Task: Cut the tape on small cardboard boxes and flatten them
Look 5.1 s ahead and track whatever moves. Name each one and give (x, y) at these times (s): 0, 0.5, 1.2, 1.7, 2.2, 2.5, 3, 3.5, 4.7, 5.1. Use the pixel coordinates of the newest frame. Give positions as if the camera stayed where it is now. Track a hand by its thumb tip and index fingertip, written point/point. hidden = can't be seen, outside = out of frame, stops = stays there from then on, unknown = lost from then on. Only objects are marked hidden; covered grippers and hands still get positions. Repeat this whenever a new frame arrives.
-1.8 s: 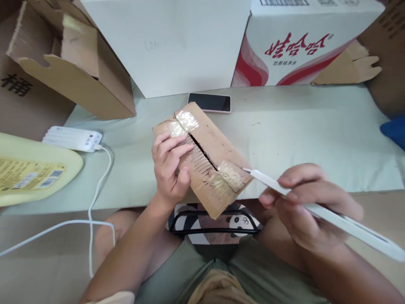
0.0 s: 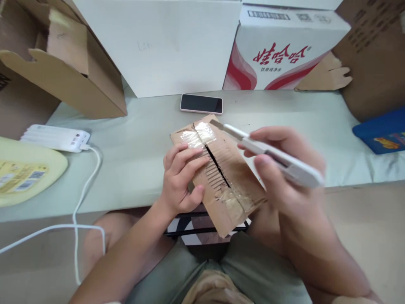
small taped cardboard box: (218, 173) (209, 173) (208, 172) (209, 173) (209, 173) (209, 173) (210, 174) (210, 173) (209, 169) (186, 155)
white utility knife: (266, 152) (212, 157) (215, 156) (216, 161) (216, 161) (223, 168) (225, 169) (236, 177) (260, 136) (258, 135)
left hand: (203, 186)/(209, 161) (203, 186)/(210, 161) (203, 186)/(210, 160) (202, 186)/(210, 162) (203, 186)/(209, 163) (203, 186)/(209, 163) (203, 186)/(209, 162) (203, 186)/(209, 163) (179, 172)/(193, 154) unknown
right hand: (248, 156)/(246, 147) (223, 166)/(219, 159) (223, 168)/(218, 163) (224, 169)/(219, 166) (225, 172)/(220, 169) (232, 174)/(227, 173) (233, 173)/(227, 176) (238, 178)/(235, 184) (249, 145)/(256, 133) (232, 155)/(228, 161)

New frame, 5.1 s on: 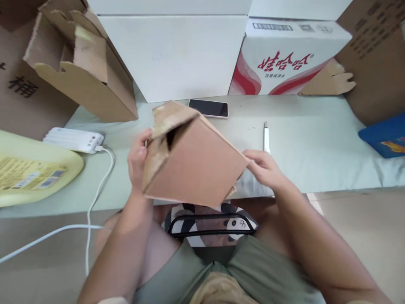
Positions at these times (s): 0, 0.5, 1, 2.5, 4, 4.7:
small taped cardboard box: (195, 156) (198, 148) (197, 147) (182, 152) (189, 148) (207, 167)
right hand: (240, 156)/(235, 162) (241, 181)/(240, 138) unknown

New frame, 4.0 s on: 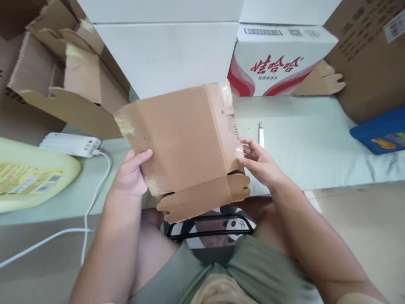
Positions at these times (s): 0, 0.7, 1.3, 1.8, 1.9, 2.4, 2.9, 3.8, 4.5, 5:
small taped cardboard box: (185, 150) (206, 168) (224, 150) (226, 170) (222, 167) (211, 168) (162, 116) (230, 100) (332, 85) (320, 81)
left hand: (155, 149)/(155, 141) (170, 171)/(176, 150) (171, 173)/(178, 157) (181, 174)/(187, 158) (181, 173)/(186, 156) (184, 157)/(177, 152) (139, 139)/(124, 135) (140, 139)/(144, 138) (158, 140)/(163, 145) unknown
right hand: (238, 159)/(237, 144) (260, 152)/(244, 159) (281, 161)/(246, 147) (272, 154)/(255, 134) (265, 148)/(263, 131) (240, 150)/(241, 147) (259, 140)/(247, 145) (273, 151)/(272, 162) (332, 106)/(347, 104) (321, 97)/(318, 90)

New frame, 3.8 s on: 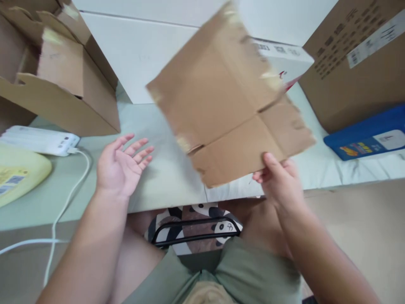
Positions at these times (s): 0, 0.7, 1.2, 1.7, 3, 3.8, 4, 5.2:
small taped cardboard box: (228, 101) (312, 101) (304, 96) (297, 95) stops
small taped cardboard box: (57, 84) (57, 84) (57, 84) (57, 84) (163, 177) (180, 128) (184, 143) (197, 135)
left hand: (127, 138)/(132, 137) (148, 141)/(153, 146) unknown
right hand: (262, 154)/(260, 166) (309, 117)/(321, 117) (301, 109)/(298, 103) unknown

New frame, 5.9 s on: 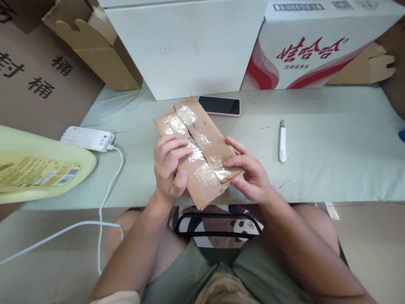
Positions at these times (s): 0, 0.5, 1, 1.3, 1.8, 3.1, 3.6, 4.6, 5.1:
white utility knife: (283, 142) (283, 142) (268, 141) (258, 142) (314, 141) (229, 172) (251, 185) (259, 210) (283, 209)
small taped cardboard box: (199, 152) (200, 153) (208, 164) (216, 176) (222, 175) (216, 179) (216, 178) (218, 174) (220, 177)
left hand: (183, 170)/(194, 153) (184, 168)/(194, 153) (197, 181)/(206, 164) (193, 174)/(201, 157) (198, 168)/(204, 154) (200, 169)/(207, 155) (199, 168)/(206, 156) (201, 169)/(208, 156) (201, 170)/(210, 156)
right hand: (227, 180)/(221, 169) (264, 148)/(268, 140) (268, 151)/(265, 141) (261, 156)/(254, 148) (291, 157)/(302, 129) (222, 172)/(217, 164) (236, 178)/(231, 183) (251, 206)/(245, 216) unknown

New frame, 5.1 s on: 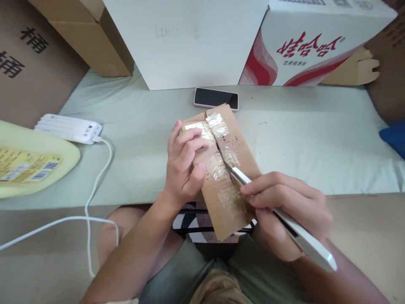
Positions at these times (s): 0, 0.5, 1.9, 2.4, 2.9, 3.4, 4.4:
white utility knife: (292, 200) (323, 198) (291, 156) stops
small taped cardboard box: (221, 171) (227, 169) (222, 152) (213, 139) (216, 135) (209, 124) (213, 133)
left hand: (202, 162)/(211, 149) (200, 161)/(210, 148) (209, 178)/(221, 158) (155, 149)/(145, 144) (201, 175)/(185, 130) (173, 139)/(157, 129) (157, 142)/(151, 128)

